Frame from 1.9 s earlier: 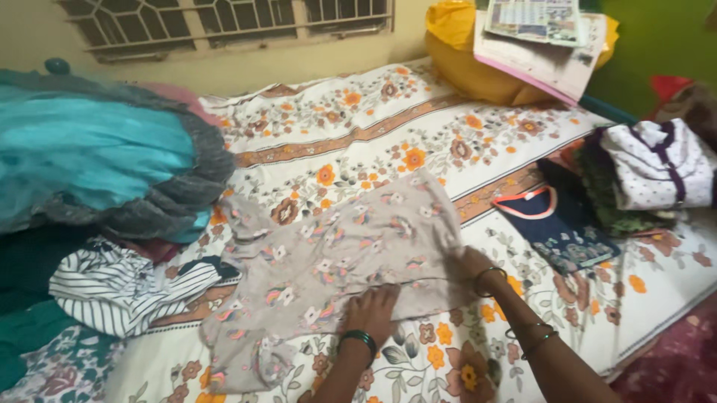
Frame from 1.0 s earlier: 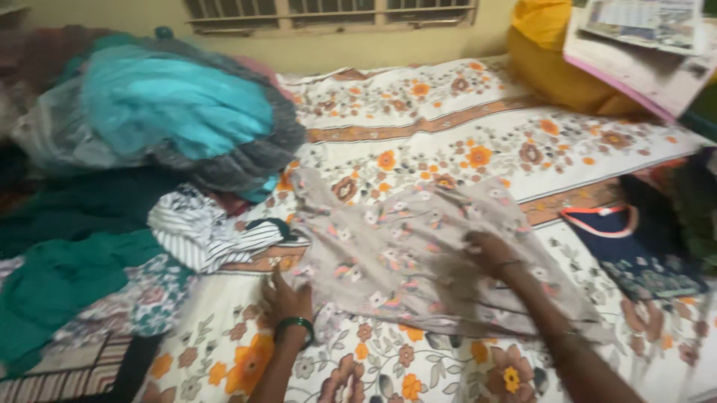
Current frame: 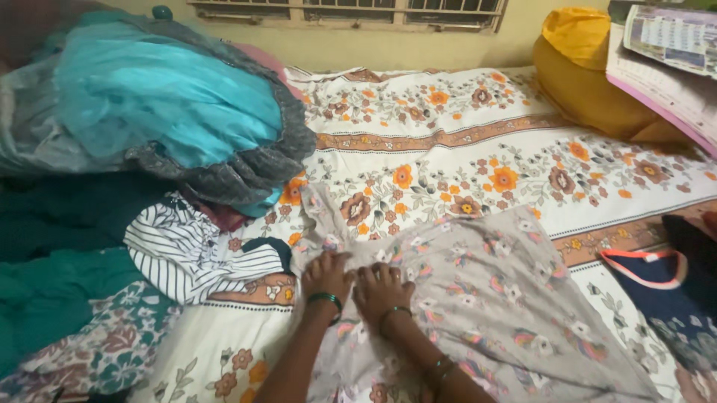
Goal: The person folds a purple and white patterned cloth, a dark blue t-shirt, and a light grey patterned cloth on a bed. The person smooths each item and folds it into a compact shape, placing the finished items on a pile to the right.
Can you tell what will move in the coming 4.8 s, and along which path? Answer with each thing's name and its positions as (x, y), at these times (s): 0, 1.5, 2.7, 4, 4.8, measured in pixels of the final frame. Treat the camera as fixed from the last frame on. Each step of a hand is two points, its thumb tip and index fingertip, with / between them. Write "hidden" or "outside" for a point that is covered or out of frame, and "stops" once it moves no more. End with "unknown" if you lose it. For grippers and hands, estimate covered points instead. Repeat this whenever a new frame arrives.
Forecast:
left hand: (353, 275)/(347, 256) (326, 214)/(326, 203) (342, 258)/(334, 227) (398, 264)/(388, 240) (388, 260)/(372, 233)
right hand: (357, 292)/(364, 273) (316, 264)/(321, 243) (384, 268)/(372, 246) (400, 247)/(415, 222) (471, 238)/(480, 219)

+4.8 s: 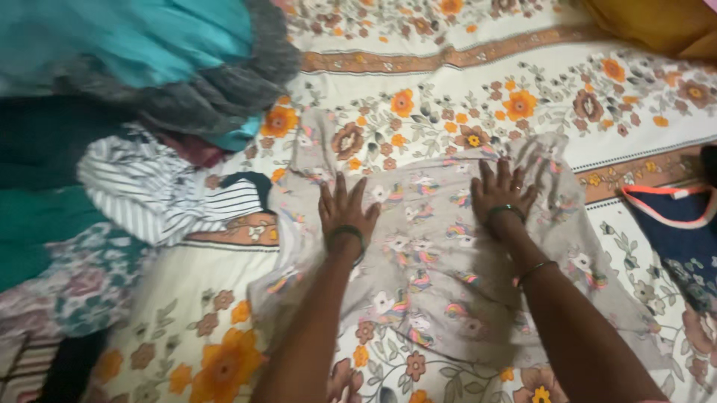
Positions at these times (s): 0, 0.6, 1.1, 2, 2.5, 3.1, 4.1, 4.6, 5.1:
light grey unicorn-print dress: (431, 246) (419, 247) (420, 246) (434, 241) (438, 262) (427, 244) (437, 259) (432, 255) (431, 246)
left hand: (379, 206)/(361, 177) (298, 234)/(297, 204) (305, 240)/(299, 209) (278, 257)/(290, 238) (299, 274)/(296, 241) (282, 273)/(280, 259) (358, 316)/(336, 276) (356, 311)/(326, 271) (432, 313)/(430, 274)
right hand: (474, 183)/(485, 161) (296, 296)/(280, 273) (313, 385)/(331, 349) (281, 326)/(293, 300) outside (304, 386)/(301, 363) (366, 330)/(387, 298) (460, 310)/(488, 285) (568, 310)/(595, 288)

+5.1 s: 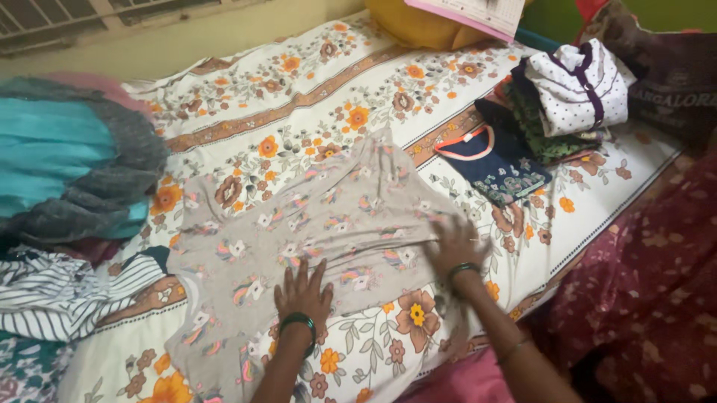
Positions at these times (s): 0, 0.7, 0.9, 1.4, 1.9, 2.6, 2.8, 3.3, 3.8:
light grey unicorn-print dress: (314, 237) (310, 238) (315, 245) (318, 243) (320, 247) (329, 253) (336, 253) (325, 241) (329, 245)
left hand: (332, 288)/(322, 259) (409, 267)/(406, 268) (347, 247)/(349, 233) (305, 275)/(277, 251) (286, 262)/(264, 241) (247, 257)/(217, 242) (252, 249)/(234, 231) (233, 242)/(215, 220) (217, 232)/(182, 219)
right hand: (423, 244)/(440, 221) (469, 220)/(473, 203) (385, 227)/(395, 208) (371, 238)/(382, 215) (328, 235)/(335, 211) (344, 216)/(361, 192) (288, 235)/(299, 210) (244, 241)/(249, 211) (276, 209)/(279, 186)

